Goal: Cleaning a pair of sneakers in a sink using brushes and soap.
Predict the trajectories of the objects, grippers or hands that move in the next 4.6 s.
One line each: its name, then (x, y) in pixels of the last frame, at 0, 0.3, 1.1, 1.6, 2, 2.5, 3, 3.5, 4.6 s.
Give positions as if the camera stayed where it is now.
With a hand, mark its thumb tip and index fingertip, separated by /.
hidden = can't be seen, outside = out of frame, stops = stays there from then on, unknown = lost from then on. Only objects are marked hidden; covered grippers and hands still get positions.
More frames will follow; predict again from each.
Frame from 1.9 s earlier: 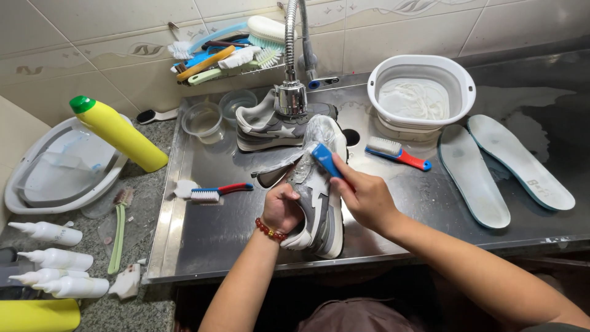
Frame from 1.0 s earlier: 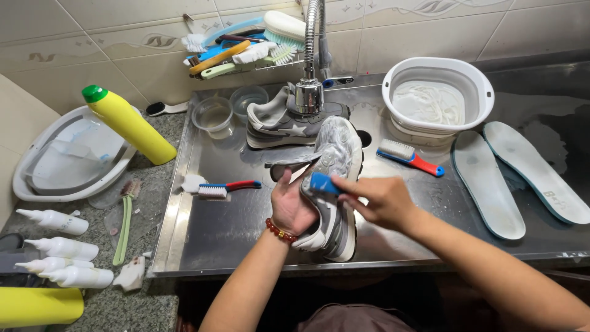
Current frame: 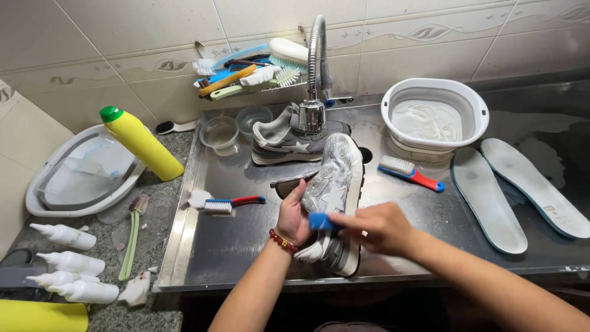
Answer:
blue and red scrub brush: (336, 223) (355, 188) (347, 198) (338, 185) (327, 209) (342, 182) (357, 163) (345, 203) (349, 155)
left hand: (303, 177)/(330, 171) (307, 178)/(334, 173) (306, 177)/(337, 175) (281, 176)/(335, 175) (274, 175)/(335, 173) (273, 177)/(337, 170) (280, 183)/(338, 173) (297, 186)/(327, 165) (311, 201)/(324, 166)
right hand: (346, 226)/(332, 207) (353, 211)/(344, 191) (345, 219)/(334, 200) (338, 209)/(327, 188) (335, 212)/(323, 192) (347, 186)/(343, 166) (353, 185)/(348, 165) (347, 214)/(339, 191) (348, 168)/(350, 146)

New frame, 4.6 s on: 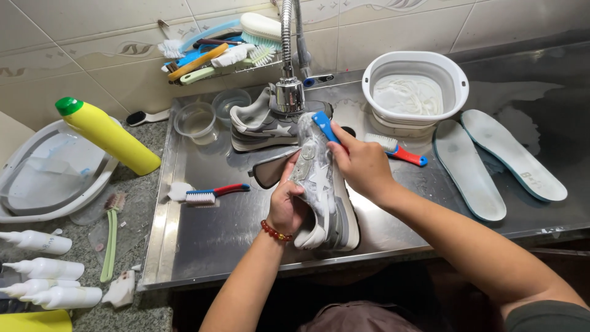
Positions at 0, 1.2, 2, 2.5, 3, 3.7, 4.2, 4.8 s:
gray sneaker with white star: (321, 184) (319, 186) (322, 191) (307, 181) (307, 185) (303, 188) (304, 196) (302, 189)
blue and red scrub brush: (332, 136) (335, 161) (329, 183) (320, 191) (322, 186) (322, 183) (325, 177) (340, 165)
left hand: (297, 187)/(307, 149) (286, 177)/(305, 148) (294, 170)/(316, 162) (272, 207)/(303, 209) (263, 213)/(306, 210) (285, 215)/(305, 215) (297, 217)/(304, 209) (304, 207)/(302, 185)
right hand: (332, 150)/(333, 127) (335, 191)/(324, 173) (334, 202)/(320, 187) (327, 215)/(308, 206) (335, 199)/(311, 202) (331, 202)/(311, 203) (330, 191)/(312, 193) (346, 180)/(336, 160)

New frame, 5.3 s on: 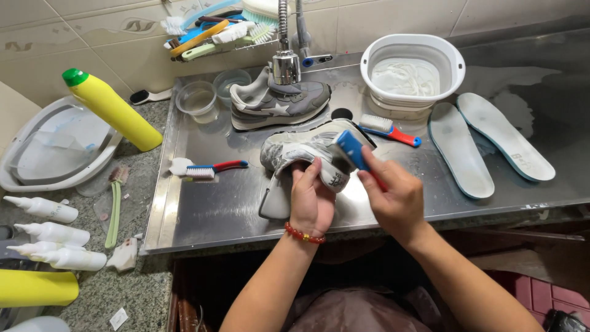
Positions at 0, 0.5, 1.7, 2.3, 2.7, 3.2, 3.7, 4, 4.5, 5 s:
gray sneaker with white star: (309, 150) (307, 139) (294, 157) (291, 156) (292, 156) (295, 157) (294, 145) stops
blue and red scrub brush: (360, 161) (361, 160) (415, 59) (353, 158) (352, 165) (341, 166) (341, 161) (340, 164) (329, 165) (341, 155)
left hand: (315, 158)/(313, 144) (293, 150)/(317, 133) (337, 189)/(323, 164) (325, 166)/(329, 156) (328, 168)/(332, 160) (331, 168)/(333, 160) (307, 158)/(313, 147) (295, 159)/(296, 139) (297, 171)/(293, 141) (271, 162)/(282, 144)
right hand: (363, 177)/(366, 151) (361, 175)/(360, 154) (412, 68)/(414, 64) (352, 171)/(354, 151) (349, 170)/(349, 153) (344, 171)/(344, 153) (343, 168)/(348, 146) (339, 169)/(345, 146) (326, 172)/(335, 150) (328, 168)/(339, 147)

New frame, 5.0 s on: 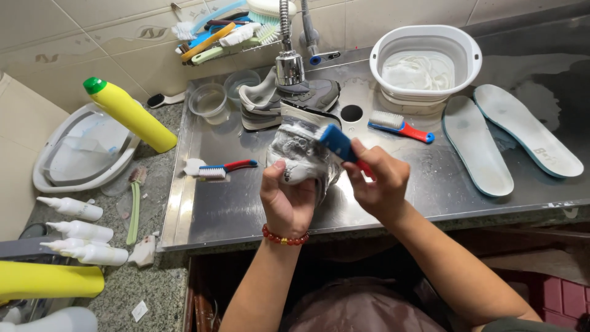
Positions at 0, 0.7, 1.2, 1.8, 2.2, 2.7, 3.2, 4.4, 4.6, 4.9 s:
gray sneaker with white star: (302, 148) (316, 118) (339, 115) (343, 148) (329, 160) (339, 170) (325, 155) (322, 152) (325, 150) (327, 150)
blue and red scrub brush: (349, 154) (334, 154) (343, 155) (421, 131) (353, 140) (383, 128) (366, 142) (347, 159) (343, 166) (344, 165)
left hand: (280, 162)/(292, 144) (271, 147)/(307, 133) (274, 152)/(334, 129) (368, 159)/(357, 150) (353, 203)/(355, 198) (329, 161)/(309, 140) (324, 152)/(318, 135) (333, 161)/(321, 125) stops
right hand: (337, 167)/(346, 146) (337, 163)/(340, 141) (350, 163)/(350, 138) (417, 143)/(421, 126) (344, 164)/(359, 157) (365, 151)/(380, 145) (353, 166)/(367, 154) (356, 171)/(353, 165) (349, 175)/(345, 165) (345, 175)/(341, 162)

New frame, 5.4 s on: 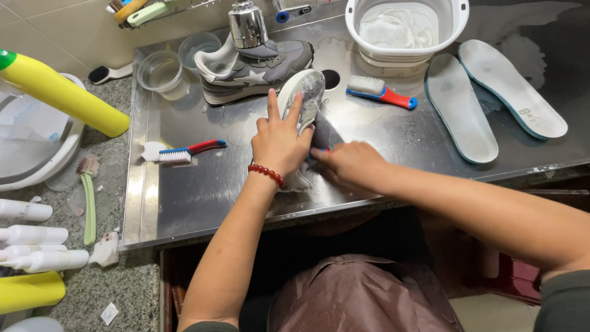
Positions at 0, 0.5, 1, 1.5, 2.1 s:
blue and red scrub brush: (323, 153) (324, 135) (319, 153) (325, 134) (327, 136)
right hand: (326, 172)/(313, 156) (329, 149)/(321, 137) (326, 174)/(312, 162) (330, 151)/(321, 139) (332, 160)/(318, 149)

